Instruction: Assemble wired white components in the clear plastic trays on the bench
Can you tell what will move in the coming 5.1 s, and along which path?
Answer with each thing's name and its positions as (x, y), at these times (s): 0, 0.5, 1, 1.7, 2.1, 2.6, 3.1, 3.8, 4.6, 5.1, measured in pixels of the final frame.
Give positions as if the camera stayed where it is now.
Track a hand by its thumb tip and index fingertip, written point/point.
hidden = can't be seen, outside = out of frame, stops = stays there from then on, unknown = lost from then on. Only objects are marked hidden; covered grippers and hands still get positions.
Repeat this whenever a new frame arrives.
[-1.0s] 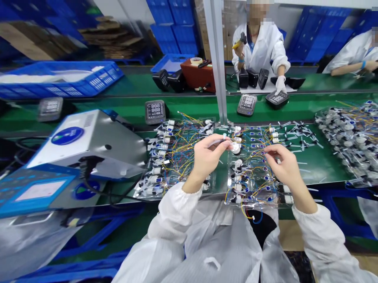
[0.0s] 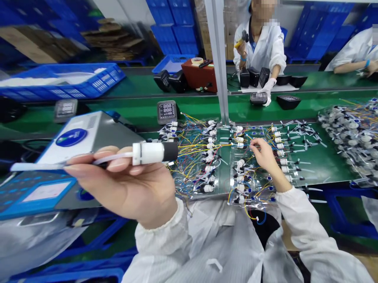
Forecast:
white wired mini pump with valve: (154, 153) (156, 152) (158, 152) (146, 163) (234, 169) (237, 184) (237, 185) (238, 186) (239, 185) (236, 194)
left hand: (24, 169)/(84, 162) (55, 162)/(91, 159) (64, 156)/(97, 156) (57, 160)/(87, 156) (219, 160)/(218, 159) (237, 176)/(238, 176) (240, 179)/(241, 179) (242, 177)/(246, 175) (242, 177)/(245, 178) (242, 187)/(242, 188)
right hand: (252, 147)/(250, 146) (254, 145)/(253, 143) (258, 142)/(260, 140) (277, 135)/(282, 136) (367, 141)/(377, 146) (250, 179)/(249, 173) (245, 182)/(244, 179) (246, 178)/(245, 179) (247, 180)/(246, 180) (247, 189)/(246, 189)

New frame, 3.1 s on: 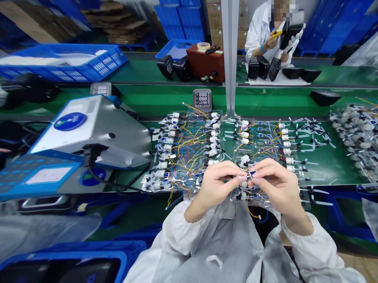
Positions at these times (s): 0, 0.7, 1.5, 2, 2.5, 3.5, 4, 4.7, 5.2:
white wired mini pump with valve: (243, 184) (245, 184) (245, 183) (241, 192) (260, 177) (245, 145) (244, 146) stops
left hand: (247, 177)/(248, 177) (249, 175)/(253, 174) (249, 175)/(252, 176) (248, 185)/(248, 186) (242, 155)/(242, 147) (242, 137)/(245, 142) (236, 147)/(247, 141) (242, 149)/(243, 146) (240, 147)/(243, 145)
right hand: (252, 180)/(252, 179) (253, 177)/(252, 178) (254, 178)/(253, 179) (253, 188)/(253, 189) (283, 167)/(285, 168) (249, 143)/(250, 143) (248, 147)/(247, 148) (252, 148)/(250, 150) (248, 159)/(242, 157)

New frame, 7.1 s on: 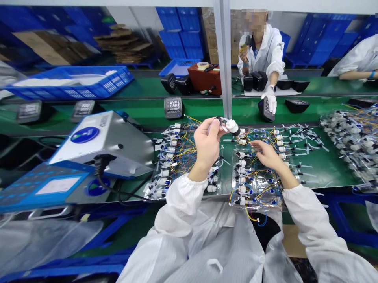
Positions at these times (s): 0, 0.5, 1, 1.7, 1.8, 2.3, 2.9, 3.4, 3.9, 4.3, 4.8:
white wired mini pump with valve: (233, 127) (206, 109) (210, 117) (238, 141) (241, 144) (241, 147) (242, 149) stops
left hand: (216, 118)/(220, 123) (170, 103)/(186, 114) (173, 110)/(187, 123) (228, 129)/(227, 129) (232, 134)/(232, 134) (237, 141)/(237, 140) (241, 147)/(241, 148) stops
right hand: (259, 153)/(251, 144) (263, 149)/(255, 148) (252, 148)/(250, 149) (317, 136)/(324, 134) (325, 132)/(333, 130) (256, 136)/(258, 132) (243, 146)/(243, 145) (241, 148)/(242, 148) (242, 147)/(243, 146) (243, 146)/(245, 147) (240, 148)/(243, 149)

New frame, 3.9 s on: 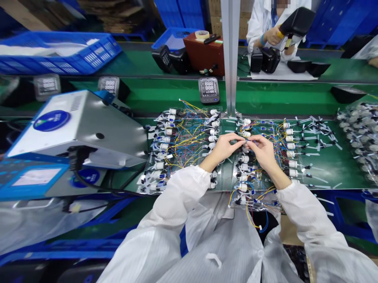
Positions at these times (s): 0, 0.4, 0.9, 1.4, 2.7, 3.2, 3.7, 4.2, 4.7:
white wired mini pump with valve: (246, 134) (246, 134) (246, 134) (247, 134) (242, 118) (227, 117) (228, 130) (244, 129) (243, 130)
left hand: (245, 142)/(246, 142) (244, 141)/(244, 142) (244, 142)/(244, 144) (232, 135)/(240, 129) (224, 115)/(223, 120) (203, 104)/(205, 113) (237, 108)/(233, 111) (251, 129)/(251, 129) (248, 128)/(249, 129)
right hand: (247, 142)/(248, 141) (248, 142)/(249, 142) (245, 144)/(247, 144) (253, 141)/(250, 140) (260, 124)/(257, 119) (258, 125)/(257, 126) (258, 125)/(257, 126) (253, 128)/(252, 130) (249, 131)/(250, 128)

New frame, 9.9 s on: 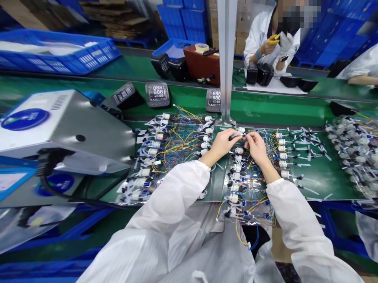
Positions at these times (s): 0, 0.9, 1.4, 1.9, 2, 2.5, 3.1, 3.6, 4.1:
white wired mini pump with valve: (235, 138) (232, 129) (223, 117) (220, 123) (220, 127) (208, 124) (183, 116) (175, 113) (172, 112)
white wired mini pump with valve: (242, 130) (242, 130) (237, 122) (233, 124) (233, 124) (230, 122) (222, 117) (224, 113) (220, 106)
left hand: (241, 137)/(240, 136) (244, 95)/(242, 94) (233, 65)/(228, 64) (222, 83)/(218, 74) (224, 94)/(222, 87) (222, 60)/(216, 55) (203, 38)/(192, 22) (198, 25)/(178, 18) unknown
right hand: (246, 135)/(245, 138) (244, 94)/(249, 99) (237, 62)/(243, 75) (228, 75)/(231, 83) (223, 85)/(228, 92) (232, 44)/(236, 64) outside/(223, 33) outside/(226, 29) (240, 21)/(248, 38)

